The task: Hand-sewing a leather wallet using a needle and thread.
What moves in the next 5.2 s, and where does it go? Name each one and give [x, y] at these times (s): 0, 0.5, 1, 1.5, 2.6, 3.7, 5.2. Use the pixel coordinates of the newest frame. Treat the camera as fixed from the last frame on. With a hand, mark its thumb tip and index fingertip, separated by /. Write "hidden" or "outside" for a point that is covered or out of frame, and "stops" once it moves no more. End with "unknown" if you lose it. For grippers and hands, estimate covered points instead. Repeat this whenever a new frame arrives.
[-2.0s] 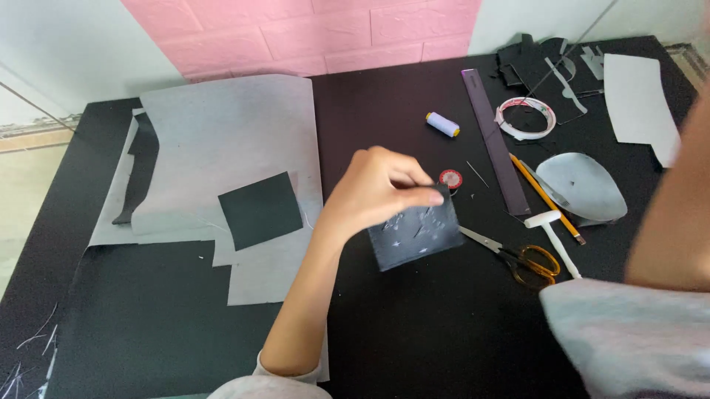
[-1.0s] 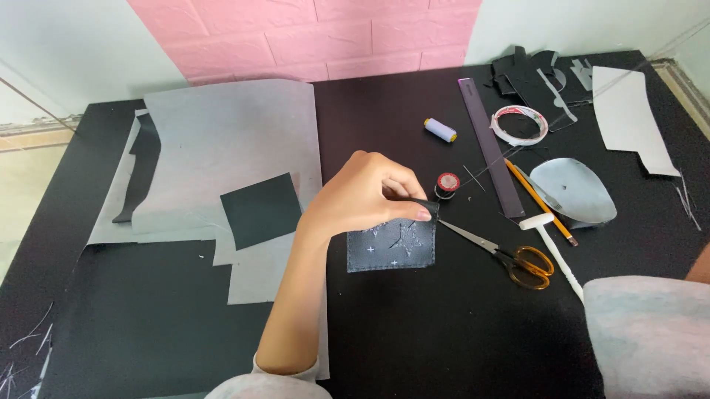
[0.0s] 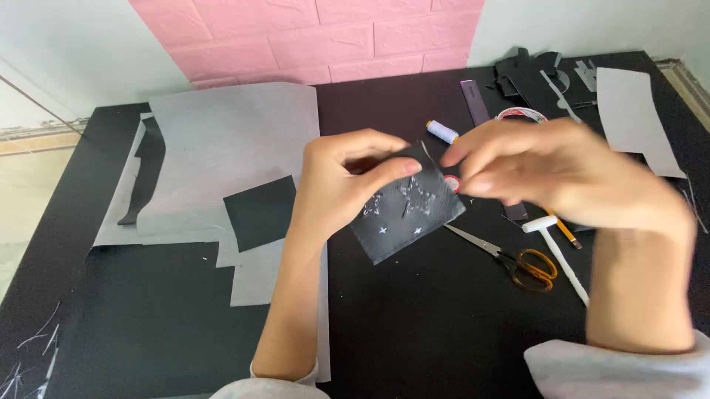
black leather wallet with stitched stars: [404, 204] [427, 147] [420, 157] [413, 136] [401, 136] [400, 184] [409, 216]
sewing needle with black thread: hidden [460, 125] [447, 138] [446, 122] [436, 155] [434, 143] [438, 181]
left hand: [420, 168]/[413, 160] [435, 174]/[409, 126] [415, 171]/[405, 139] [425, 170]/[386, 93] [403, 148]/[381, 111] [414, 155]/[409, 156] [425, 175]/[423, 172]
right hand: [486, 182]/[477, 189] [466, 138]/[464, 136] [456, 148]/[449, 146] [454, 133]/[448, 136] [444, 163]/[438, 163] [442, 151]/[438, 150] [453, 180]/[448, 185]

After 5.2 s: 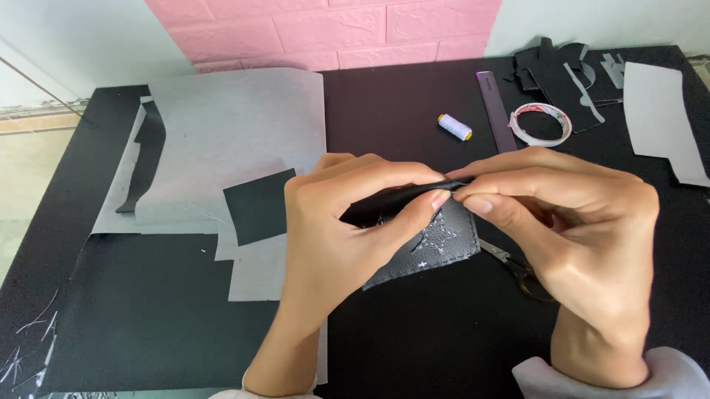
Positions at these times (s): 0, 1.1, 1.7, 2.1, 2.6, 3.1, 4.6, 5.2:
black leather wallet with stitched stars: [419, 231] [427, 224] [426, 245] [428, 247] [430, 249] [434, 248] [443, 248] [455, 244]
sewing needle with black thread: [454, 192] [463, 178] [473, 195] [476, 199] [479, 199] [482, 198] [489, 200] [497, 203]
left hand: [440, 187]/[438, 184] [432, 168]/[430, 168] [445, 186]/[450, 180] [445, 188]/[450, 182] [448, 190]/[451, 185] [449, 188]/[453, 183] [455, 192]/[457, 188] [457, 187]/[465, 194]
right hand: [471, 191]/[465, 196] [489, 180]/[475, 186] [497, 195]/[485, 197] [498, 203]/[487, 196] [502, 202]/[490, 196] [503, 204]/[491, 199] [511, 204]/[495, 199] [522, 202]/[504, 198]

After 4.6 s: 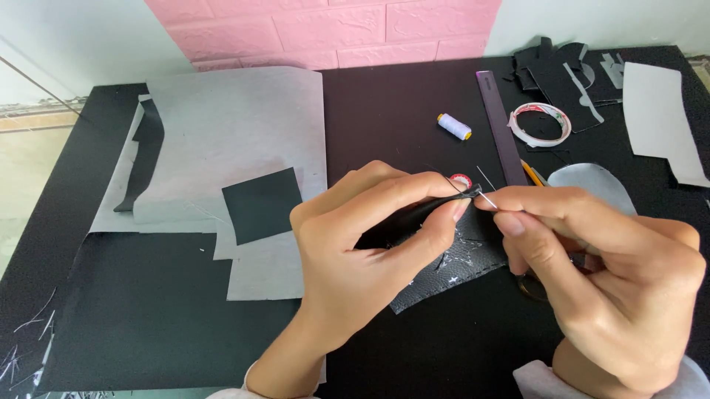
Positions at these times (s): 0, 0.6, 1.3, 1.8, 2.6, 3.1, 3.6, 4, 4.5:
black leather wallet with stitched stars: [442, 249] [454, 245] [483, 203] [484, 202] [484, 202] [485, 206] [487, 207] [438, 199] [409, 212]
sewing needle with black thread: [488, 201] [495, 204] [499, 209] [496, 208] [494, 207] [494, 211] [494, 209] [503, 217] [508, 253]
left hand: [453, 193]/[456, 189] [456, 188]/[463, 196] [449, 174]/[434, 236] [450, 181]/[425, 255] [448, 180]/[432, 243] [454, 181]/[428, 250] [475, 193]/[437, 250] [476, 202]/[471, 210] [490, 242]/[488, 251]
right hand: [510, 205]/[494, 200] [521, 203]/[503, 199] [537, 204]/[512, 212] [538, 197]/[512, 215] [545, 192]/[512, 218] [558, 197]/[512, 221] [543, 193]/[510, 217] [524, 215]/[514, 218] [518, 251]/[512, 252]

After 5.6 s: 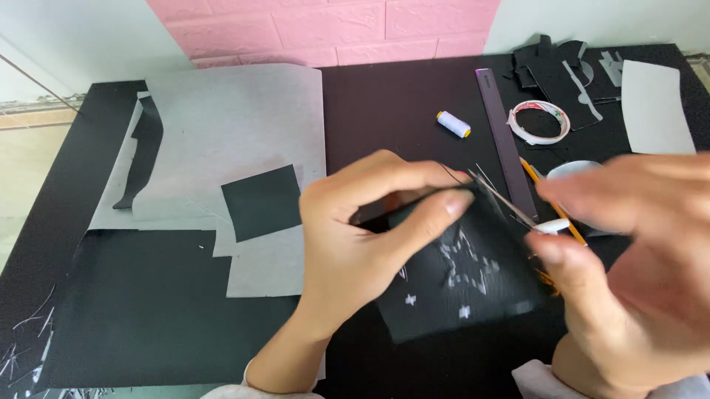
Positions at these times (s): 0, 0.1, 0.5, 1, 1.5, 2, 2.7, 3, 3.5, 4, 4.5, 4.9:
black leather wallet with stitched stars: [449, 260] [443, 236] [440, 183] [443, 176] [434, 188] [448, 196] [452, 174] [462, 177] [458, 198] [455, 180] [439, 194] [439, 190]
sewing needle with black thread: [501, 201] [475, 176] [453, 144] [435, 132] [453, 144] [484, 184] [482, 188] [492, 183] [493, 193] [495, 139] [620, 65] [659, 46]
left hand: [459, 195]/[459, 182] [443, 174]/[442, 165] [440, 164]/[429, 125] [435, 165]/[426, 153] [439, 173]/[427, 162] [453, 192]/[436, 169] [438, 168]/[432, 167] [438, 166]/[445, 172] [433, 168]/[442, 185] [433, 166]/[439, 175] [436, 201]/[443, 89] [445, 190]/[445, 122]
right hand: [540, 236]/[560, 200] [502, 268]/[533, 159] [473, 185]/[488, 161] [472, 191]/[477, 166] [508, 162]/[499, 168] [629, 147]/[548, 177] [496, 229]/[484, 222] [491, 206]/[492, 227] [494, 182]/[487, 183] [483, 170]/[479, 168] [573, 100]/[569, 103] [619, 73]/[615, 81]

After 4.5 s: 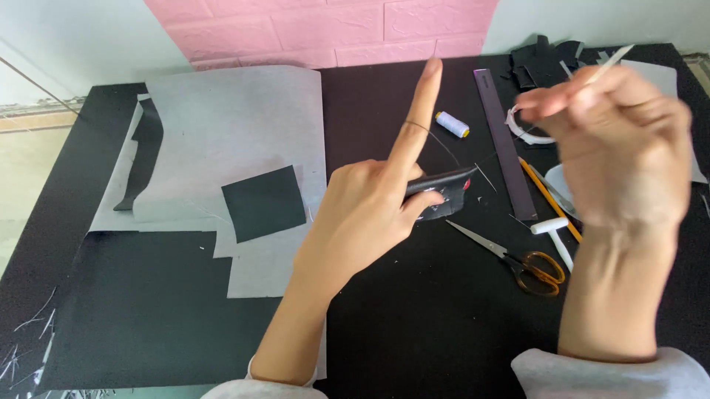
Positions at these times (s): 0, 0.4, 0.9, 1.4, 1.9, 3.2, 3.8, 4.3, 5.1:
black leather wallet with stitched stars: [435, 193] [435, 189] [430, 186] [455, 162] [467, 132] [480, 133] [465, 164] [480, 141] [481, 135]
sewing needle with black thread: [610, 63] [648, 44] [563, 80] [498, 108] [565, 63] [570, 67] [499, 102] hidden hidden
left hand: [432, 200]/[436, 88] [440, 189]/[439, 122] [445, 172]/[399, 77] [436, 191]/[373, 194] [449, 259]/[465, 227] [413, 190]/[413, 192] [235, 131]/[240, 136] [386, 159]/[353, 58] [428, 220]/[423, 214]
right hand: [564, 98]/[560, 101] [610, 71]/[606, 79] [475, 163]/[470, 173] [489, 121]/[489, 123] [532, 85]/[529, 91] [548, 80]/[547, 86] [493, 117]/[495, 118] [551, 103]/[556, 111] [554, 109]/[528, 127]

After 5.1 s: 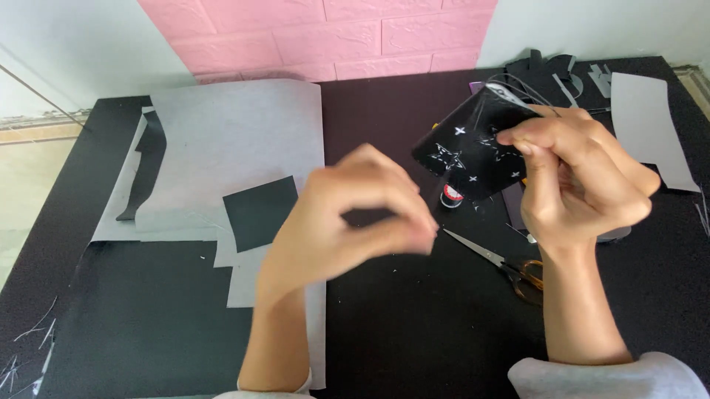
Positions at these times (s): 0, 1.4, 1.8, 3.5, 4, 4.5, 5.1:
black leather wallet with stitched stars: [477, 144] [407, 190] [394, 188] [367, 180] [395, 198] [408, 188] [394, 197]
sewing needle with black thread: hidden hidden hidden hidden [479, 182] [439, 187] [413, 207]
left hand: [427, 225]/[421, 219] [403, 174]/[403, 174] [392, 173]/[391, 176] [364, 164]/[365, 162] [392, 182]/[399, 171] [393, 170]/[409, 126] [405, 168]/[406, 153]
right hand: [545, 120]/[521, 137] outside unknown

